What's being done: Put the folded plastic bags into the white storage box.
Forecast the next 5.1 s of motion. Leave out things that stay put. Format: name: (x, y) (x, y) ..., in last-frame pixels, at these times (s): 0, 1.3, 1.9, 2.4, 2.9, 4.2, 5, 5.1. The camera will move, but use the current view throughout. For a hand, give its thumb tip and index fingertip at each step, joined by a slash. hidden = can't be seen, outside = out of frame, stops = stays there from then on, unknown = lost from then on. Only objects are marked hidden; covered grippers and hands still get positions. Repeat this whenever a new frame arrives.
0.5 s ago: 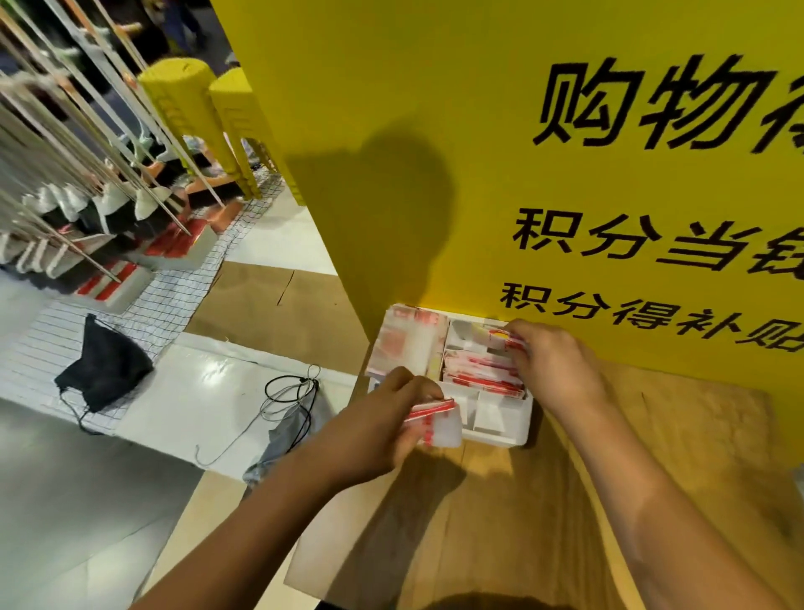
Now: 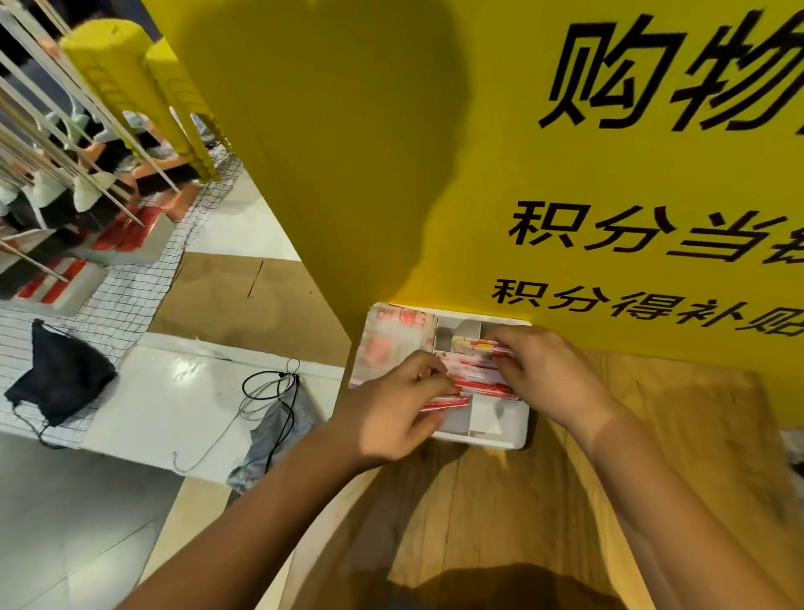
folded white plastic bag with red print: (446, 406) (452, 406) (450, 404) (453, 405) (453, 403) (452, 403) (477, 425) (486, 429)
folded plastic bag with red and yellow print: (479, 346) (448, 354) (460, 353) (458, 353) (454, 358) (460, 359) (484, 360) (484, 360)
left hand: (443, 410)/(457, 386) (442, 397)/(450, 387) (441, 397)/(451, 385) (442, 396)/(452, 383) (443, 397)/(453, 383) (443, 398)/(451, 384) (476, 426)/(484, 409) (486, 433)/(492, 416)
right hand: (493, 355)/(479, 341) (488, 374)/(471, 365) (500, 359)/(485, 350) (486, 359)/(474, 355) (491, 369)/(472, 354) (487, 379)/(479, 363) (491, 455)/(481, 417) (490, 451)/(486, 420)

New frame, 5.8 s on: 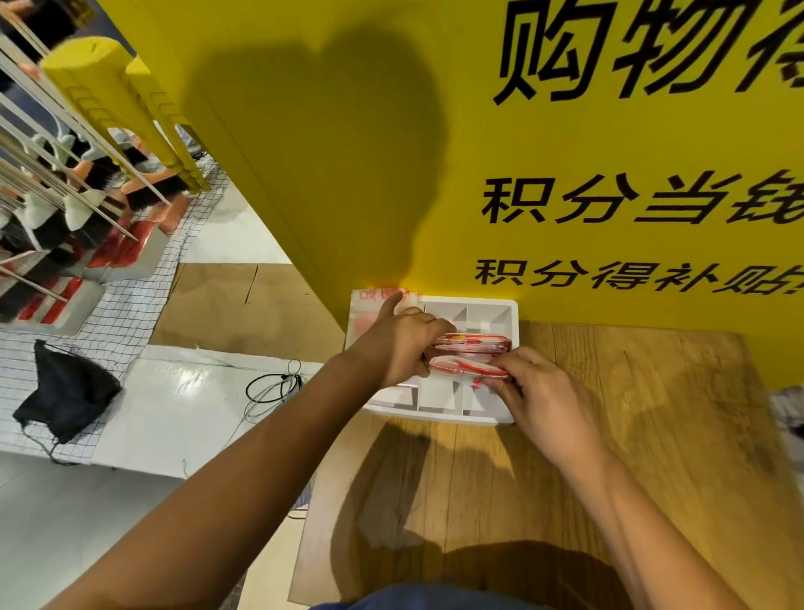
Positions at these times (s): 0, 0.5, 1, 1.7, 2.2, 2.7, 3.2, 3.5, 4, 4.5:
left hand: (427, 367)/(452, 324) (429, 349)/(450, 334) (438, 365)/(451, 328) (444, 363)/(451, 327) (460, 362)/(450, 333) (454, 364)/(455, 333) (437, 331)/(445, 325) (424, 335)/(443, 332) (432, 369)/(442, 359) (429, 365)/(433, 343)
right hand: (490, 381)/(488, 366) (502, 374)/(494, 350) (507, 393)/(496, 368) (491, 367)/(482, 345) (490, 366)/(484, 357) (487, 382)/(488, 371) (497, 345)/(496, 329) (497, 342)/(491, 336) (488, 383)/(486, 370) (492, 373)/(489, 366)

